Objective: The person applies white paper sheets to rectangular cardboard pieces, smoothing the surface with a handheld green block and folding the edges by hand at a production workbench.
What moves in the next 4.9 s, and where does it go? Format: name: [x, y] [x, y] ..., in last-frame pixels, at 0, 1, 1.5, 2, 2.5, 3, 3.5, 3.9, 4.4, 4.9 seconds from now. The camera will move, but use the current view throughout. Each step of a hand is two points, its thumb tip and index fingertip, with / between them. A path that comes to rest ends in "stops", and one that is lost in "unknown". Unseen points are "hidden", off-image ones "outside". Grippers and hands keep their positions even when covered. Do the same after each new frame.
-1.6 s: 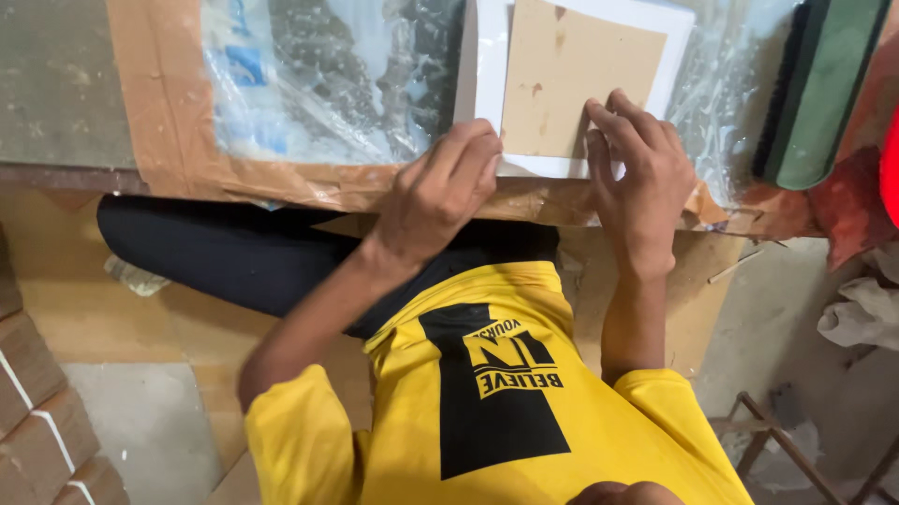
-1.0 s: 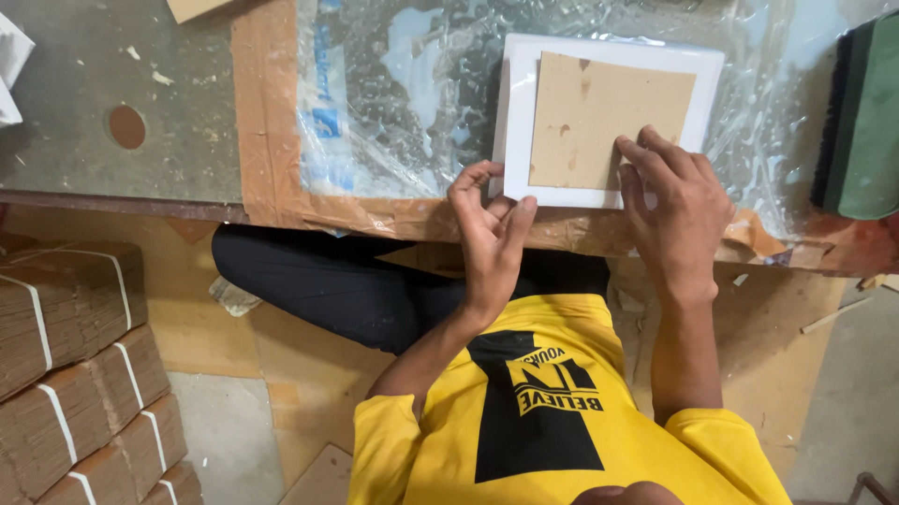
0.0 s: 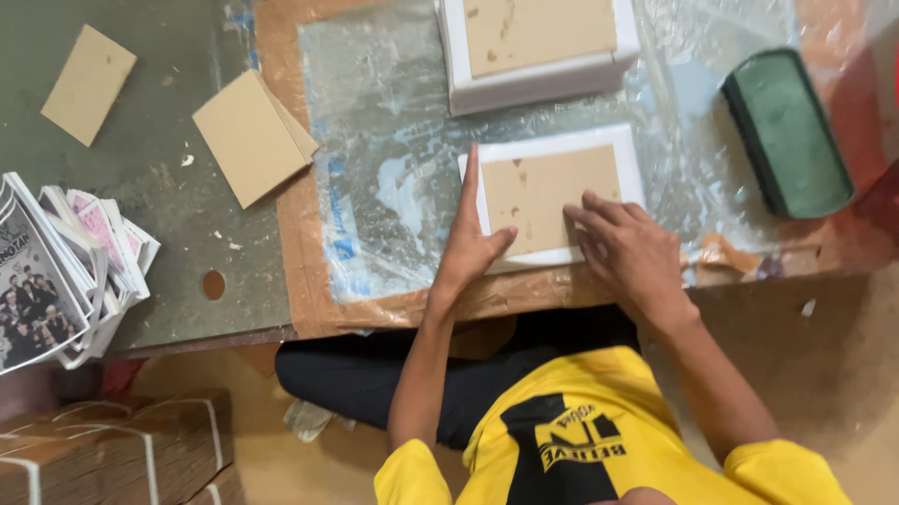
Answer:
green block brush: [789, 135] [789, 135] [789, 135] [789, 135] [789, 135] [789, 135] [828, 125] [764, 61] [745, 126] [670, 163]
stained cardboard rectangle: [551, 199] [543, 135] [566, 189] [543, 90] outside outside stops
white paper sheet: [551, 199] [550, 159] [567, 186] [542, 93] outside outside stops
left hand: [515, 229]/[473, 146] [480, 178]/[473, 130] [510, 231]/[458, 138] [482, 139]/[443, 70] [475, 26]/outside [473, 153]/[421, 67] [496, 251]/[472, 162] [499, 257]/[472, 167] [493, 259]/[465, 167] [487, 250]/[462, 173]
right hand: [580, 233]/[570, 208] [569, 262]/[568, 234] [628, 225]/[634, 170] [607, 124]/[639, 27] [586, 3]/outside [697, 56]/outside [770, 182]/[844, 128] [687, 103]/[769, 71] [706, 154]/[765, 99] [626, 213]/[660, 144]

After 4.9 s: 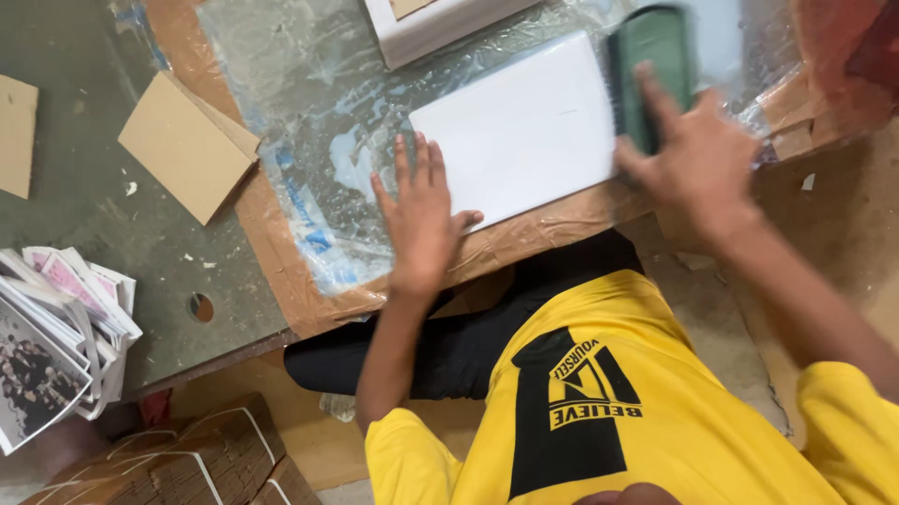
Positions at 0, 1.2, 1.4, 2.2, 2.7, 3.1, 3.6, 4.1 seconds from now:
green block brush: [653, 77] outside [765, 5] stops
stained cardboard rectangle: [185, 147] [158, 132] [162, 135] [524, 129] [520, 126] [526, 125] [528, 130] [524, 133]
left hand: [477, 217]/[431, 142] [235, 129]/[164, 151] [244, 146]/[211, 167] [481, 213]/[501, 160] [492, 210]/[502, 164] stops
right hand: [617, 144]/[641, 57] [701, 83]/[727, 38] [665, 143]/[674, 119] [594, 149]/[597, 108] [588, 151]/[585, 114] stops

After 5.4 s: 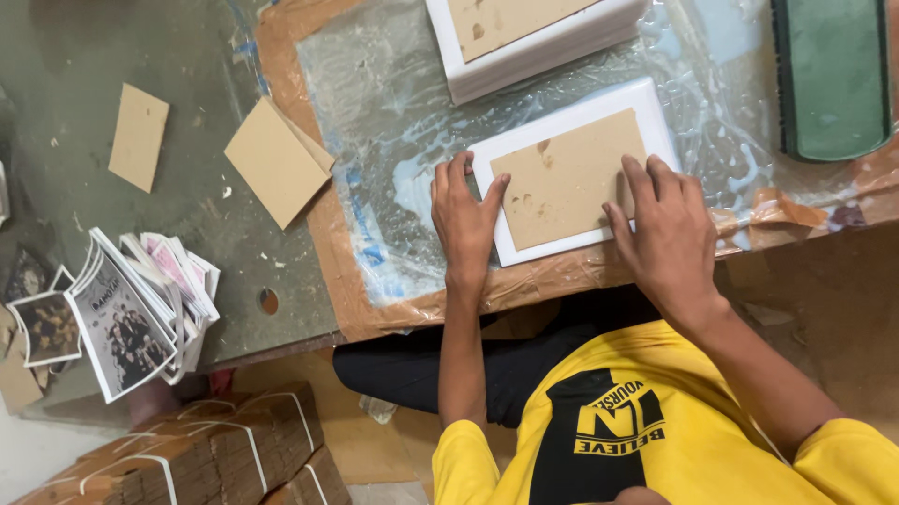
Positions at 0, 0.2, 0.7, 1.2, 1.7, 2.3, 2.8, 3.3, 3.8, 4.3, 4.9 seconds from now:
stained cardboard rectangle: [572, 180] [572, 180] [566, 170] [571, 174] [573, 175] [565, 171] [542, 140] outside stops
white paper sheet: [573, 175] [573, 175] [573, 175] [576, 172] [577, 173] [570, 169] [539, 150] outside stops
left hand: [505, 181]/[470, 156] [505, 177]/[469, 150] [508, 175]/[472, 151] [507, 178]/[472, 157] [477, 161]/[469, 159] [494, 184]/[476, 165] [503, 201]/[439, 131] [477, 25]/outside [419, 46]/[350, 15] [472, 83]/[409, 26] [485, 85]/[417, 32]
right hand: [611, 207]/[629, 156] [607, 214]/[626, 166] [619, 204]/[633, 147] [584, 210]/[585, 164] [581, 212]/[560, 178] [576, 212]/[559, 178] [726, 230]/[721, 192] [788, 249]/[817, 191] [823, 293]/[857, 243] [693, 94]/[705, 26] [602, 13]/outside

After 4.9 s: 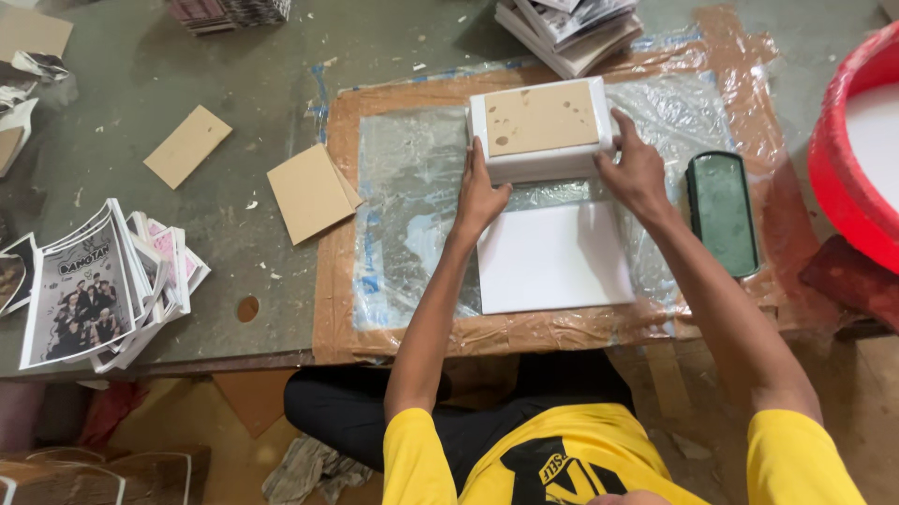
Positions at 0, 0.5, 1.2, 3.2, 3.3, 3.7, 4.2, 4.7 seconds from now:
green block brush: [722, 215] [732, 208] [687, 181] [709, 260] stops
stained cardboard rectangle: [310, 194] [310, 194] [310, 194] [286, 185] [298, 185] [312, 198] [313, 204] [295, 207]
left hand: [508, 186]/[471, 137] [512, 259]/[494, 189] [525, 309]/[514, 228] [344, 199]/[291, 199] [347, 205]/[303, 200] [346, 215]/[328, 213] [340, 224]/[336, 218] [320, 209]/[326, 213]
right hand: [601, 156]/[618, 107] [704, 211]/[747, 174] [664, 219]/[712, 183] unknown

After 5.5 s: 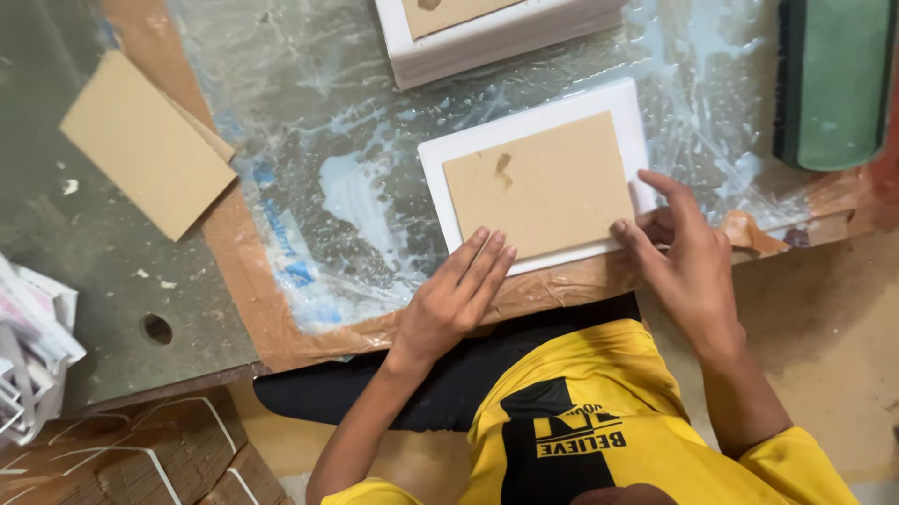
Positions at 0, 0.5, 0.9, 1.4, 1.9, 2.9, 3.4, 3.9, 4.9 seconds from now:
stained cardboard rectangle: [538, 194] [530, 177] [534, 165] [525, 187] [383, 181] [114, 171] stops
plain cardboard rectangle: hidden hidden hidden hidden [509, 227] [525, 205] [530, 194] stops
left hand: [485, 274]/[508, 243] [481, 262]/[502, 229] [482, 258]/[500, 222] [455, 260]/[467, 231] [97, 235]/[81, 215] [486, 291]/[450, 242] [489, 274]/[459, 224] [494, 271]/[465, 223] [435, 216]/[410, 190]
right hand: [620, 228]/[637, 177] [615, 208]/[618, 159] [622, 204]/[613, 157] [715, 237]/[711, 217] [638, 266]/[639, 244] [636, 251]/[678, 195] [634, 244]/[671, 192] [632, 243]/[669, 193] [538, 217]/[530, 180]

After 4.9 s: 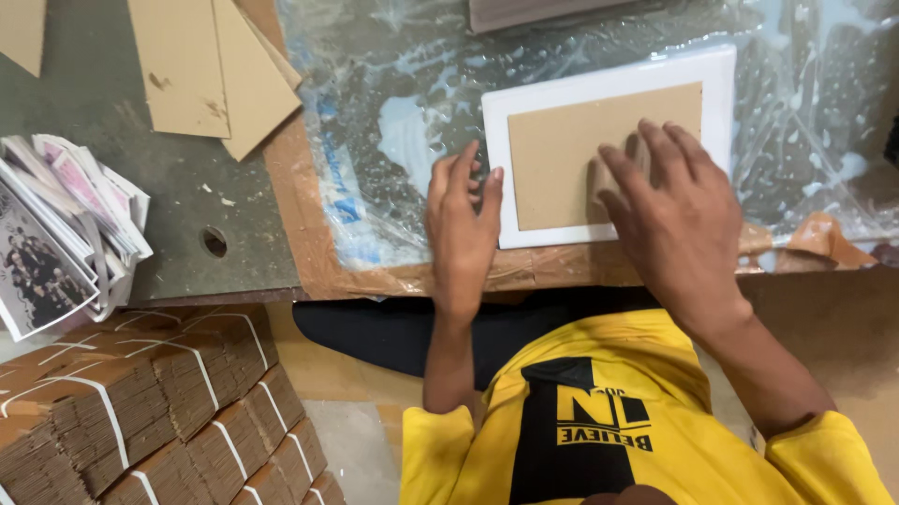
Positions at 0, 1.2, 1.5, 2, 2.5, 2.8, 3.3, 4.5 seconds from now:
left hand: [497, 172]/[475, 140] [506, 163]/[461, 123] [513, 147]/[483, 116] [501, 172]/[486, 119] [500, 174]/[510, 119] [503, 168]/[511, 123] [519, 123]/[479, 81] [522, 126]/[505, 79]
right hand: [612, 191]/[614, 149] [594, 192]/[592, 156] [593, 196]/[594, 158] [591, 194]/[591, 156] [587, 185]/[587, 146] [590, 186]/[588, 142] [599, 175]/[598, 135] [608, 187]/[604, 147]

